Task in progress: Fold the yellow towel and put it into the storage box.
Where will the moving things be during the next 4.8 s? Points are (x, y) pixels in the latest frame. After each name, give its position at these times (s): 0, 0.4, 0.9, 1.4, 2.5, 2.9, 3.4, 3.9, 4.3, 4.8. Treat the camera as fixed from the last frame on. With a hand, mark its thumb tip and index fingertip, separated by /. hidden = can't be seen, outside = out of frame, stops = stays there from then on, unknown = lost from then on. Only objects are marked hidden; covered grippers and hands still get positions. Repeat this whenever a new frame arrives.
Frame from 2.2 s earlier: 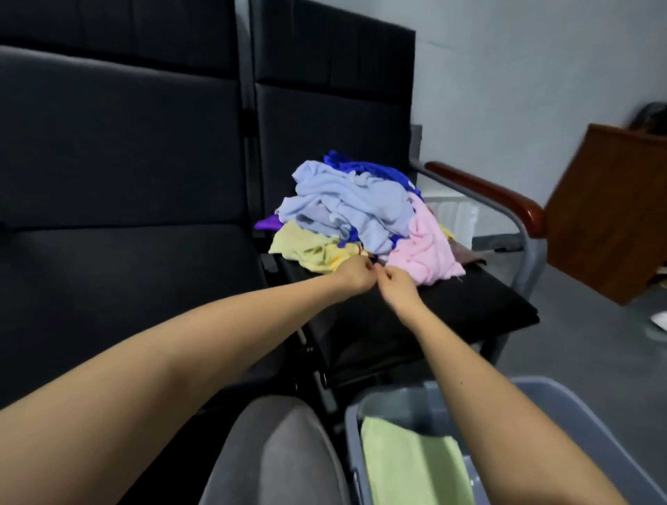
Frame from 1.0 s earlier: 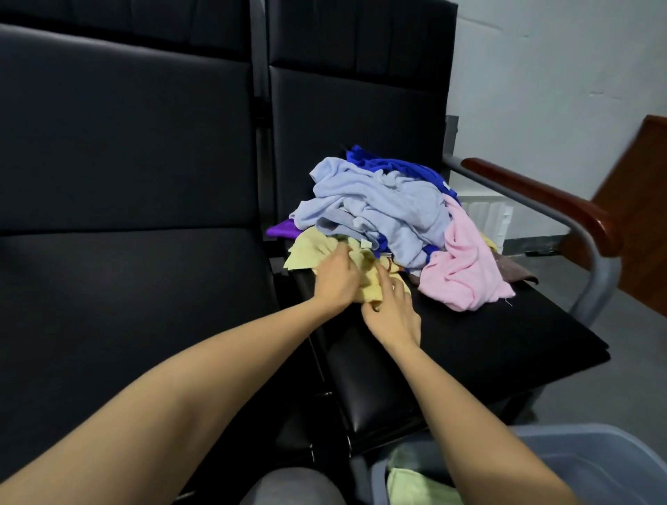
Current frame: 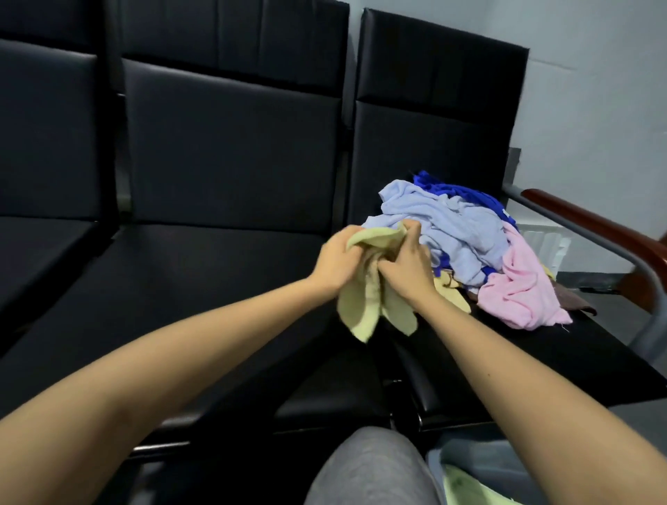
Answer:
light green towel: (372, 283) (238, 277) (221, 253) (208, 176) (228, 301) (232, 305) (232, 310) (227, 292) (213, 281) (222, 287)
left hand: (353, 245)/(366, 236) (242, 228)/(251, 227) (148, 217)/(159, 225) (123, 137)/(147, 132) (212, 279)/(223, 259) (231, 300)/(230, 305) (199, 290)/(196, 293) (199, 260)/(202, 259) (183, 300)/(187, 289) (200, 286)/(196, 285)
right hand: (373, 257)/(389, 228) (253, 229)/(238, 207) (278, 216)/(272, 227) (288, 156)/(281, 142) (281, 273)/(288, 263) (275, 279)/(275, 279) (266, 297)/(272, 299) (267, 261)/(264, 258) (254, 295)/(253, 291) (252, 289)/(258, 292)

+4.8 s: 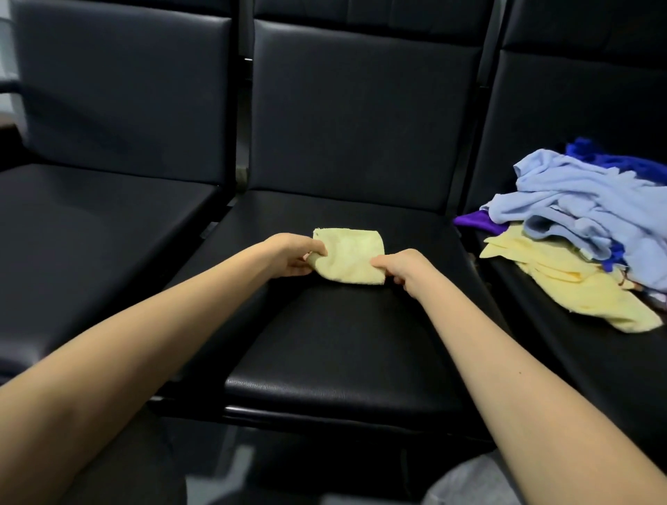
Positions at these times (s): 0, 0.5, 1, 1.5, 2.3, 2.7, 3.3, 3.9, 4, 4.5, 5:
light green towel: (349, 256) (352, 278) (356, 270) (354, 270) (394, 269) (525, 308) outside outside stops
yellow towel: (570, 279) (570, 279) (570, 279) (570, 279) (570, 279) (570, 279) (570, 279) (570, 279) (570, 279) (569, 274) (563, 268)
left hand: (324, 253)/(321, 251) (329, 258)/(323, 256) (349, 262)/(348, 242) (323, 237)/(308, 221) (405, 243)/(402, 253) (562, 289)/(565, 298) outside outside outside (596, 326)/(585, 287) (627, 311)/(609, 313)
right hand: (375, 262)/(382, 267) (380, 265)/(382, 266) (379, 234)/(377, 235) (387, 241)/(394, 232) (443, 257)/(449, 263) (627, 310)/(630, 318) outside outside outside (664, 329)/(654, 330) (615, 318)/(613, 302)

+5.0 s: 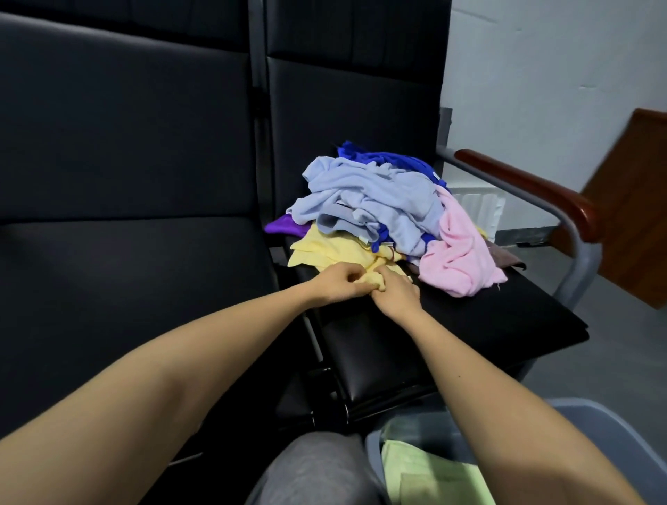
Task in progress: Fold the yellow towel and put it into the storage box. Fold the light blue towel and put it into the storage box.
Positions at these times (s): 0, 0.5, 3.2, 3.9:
light blue towel: (370, 198) (371, 193) (303, 228) (124, 264)
yellow towel: (339, 253) (337, 254) (375, 272) (375, 272)
left hand: (373, 281)/(362, 286) (386, 215)/(392, 198) (232, 150)/(244, 152) (80, 286)/(86, 286)
right hand: (372, 288)/(374, 273) (370, 270)/(374, 259) (287, 173)/(285, 164) (116, 311)/(121, 281)

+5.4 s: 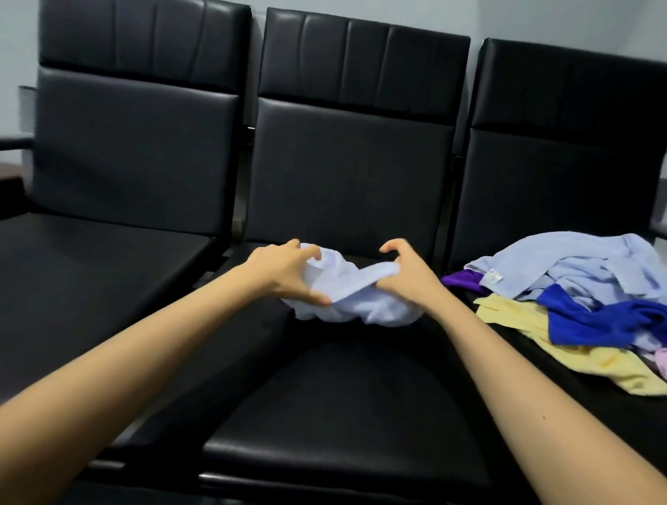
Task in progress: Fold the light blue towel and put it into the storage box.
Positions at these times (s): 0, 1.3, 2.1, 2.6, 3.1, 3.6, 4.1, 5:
light blue towel: (349, 289) (334, 297) (336, 343) (368, 146) (369, 286) (354, 335) (352, 341) (346, 367)
left hand: (317, 286)/(306, 270) (294, 321)/(297, 307) (263, 331)/(264, 326) (297, 69)/(306, 77) (278, 278)/(275, 279) (288, 285)/(295, 288) (297, 239)/(295, 246) (293, 275)/(290, 269)
right hand: (376, 290)/(375, 270) (376, 271)/(380, 275) (407, 347)/(407, 342) (461, 93)/(447, 77) (461, 314)/(457, 315) (431, 296)/(428, 305) (424, 251)/(430, 259) (420, 301)/(418, 293)

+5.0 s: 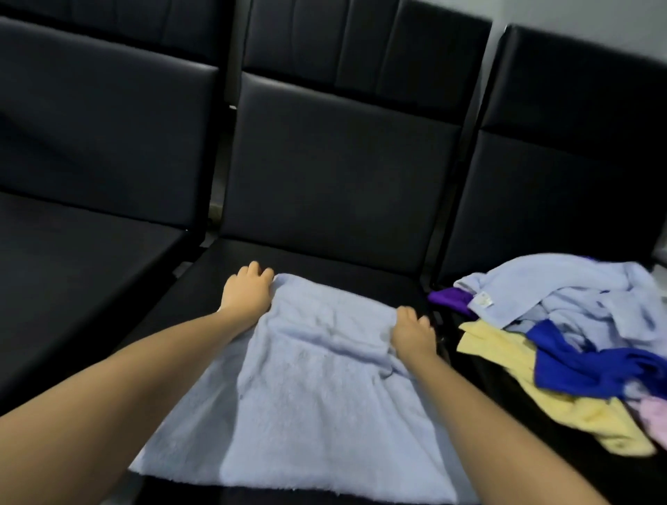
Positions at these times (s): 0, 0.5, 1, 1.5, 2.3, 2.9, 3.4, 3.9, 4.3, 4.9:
light blue towel: (318, 385) (315, 397) (321, 376) (313, 392) (348, 174) (319, 364) (306, 353) (308, 364) (319, 369) (345, 241)
left hand: (267, 284)/(265, 276) (258, 280)/(253, 275) (223, 239)/(215, 241) (242, 279)/(209, 281) (249, 103)/(263, 93) (204, 288)/(213, 294) (283, 294)/(291, 284) (331, 340)/(317, 316) (292, 335)/(271, 336) (307, 201)/(305, 195)
right hand: (402, 323)/(401, 312) (418, 340)/(417, 351) (455, 270)/(448, 276) (440, 310)/(447, 309) (473, 166)/(450, 158) (462, 346)/(465, 355) (392, 309)/(384, 282) (385, 344)/(386, 330) (370, 355)/(374, 355) (399, 237)/(404, 228)

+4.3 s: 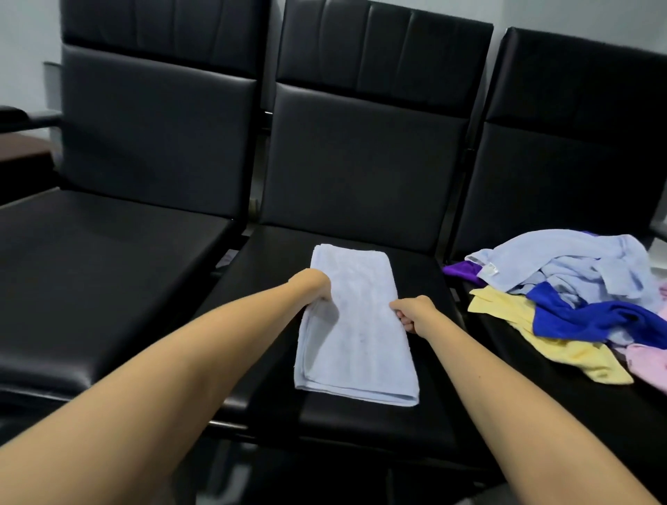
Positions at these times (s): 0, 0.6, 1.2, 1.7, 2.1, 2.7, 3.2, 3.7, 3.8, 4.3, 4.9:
light blue towel: (354, 323) (373, 218) (361, 294) (372, 302) (420, 320) (647, 450) outside outside outside outside hidden
dark blue towel: (589, 319) (589, 319) (589, 319) (589, 319) (589, 319) (589, 319) (589, 319) (589, 319) (589, 319) (589, 319) (616, 321)
left hand: (332, 297)/(314, 299) (342, 188)/(340, 183) (323, 284)/(317, 284) (362, 288)/(345, 287) (405, 300)/(402, 296) (633, 418)/(614, 377) outside unknown
right hand: (394, 313)/(399, 311) (417, 215)/(421, 206) (408, 309)/(403, 309) (399, 302)/(397, 306) (460, 323)/(453, 324) outside outside outside outside (643, 400)/(655, 430) (595, 342)/(600, 310)

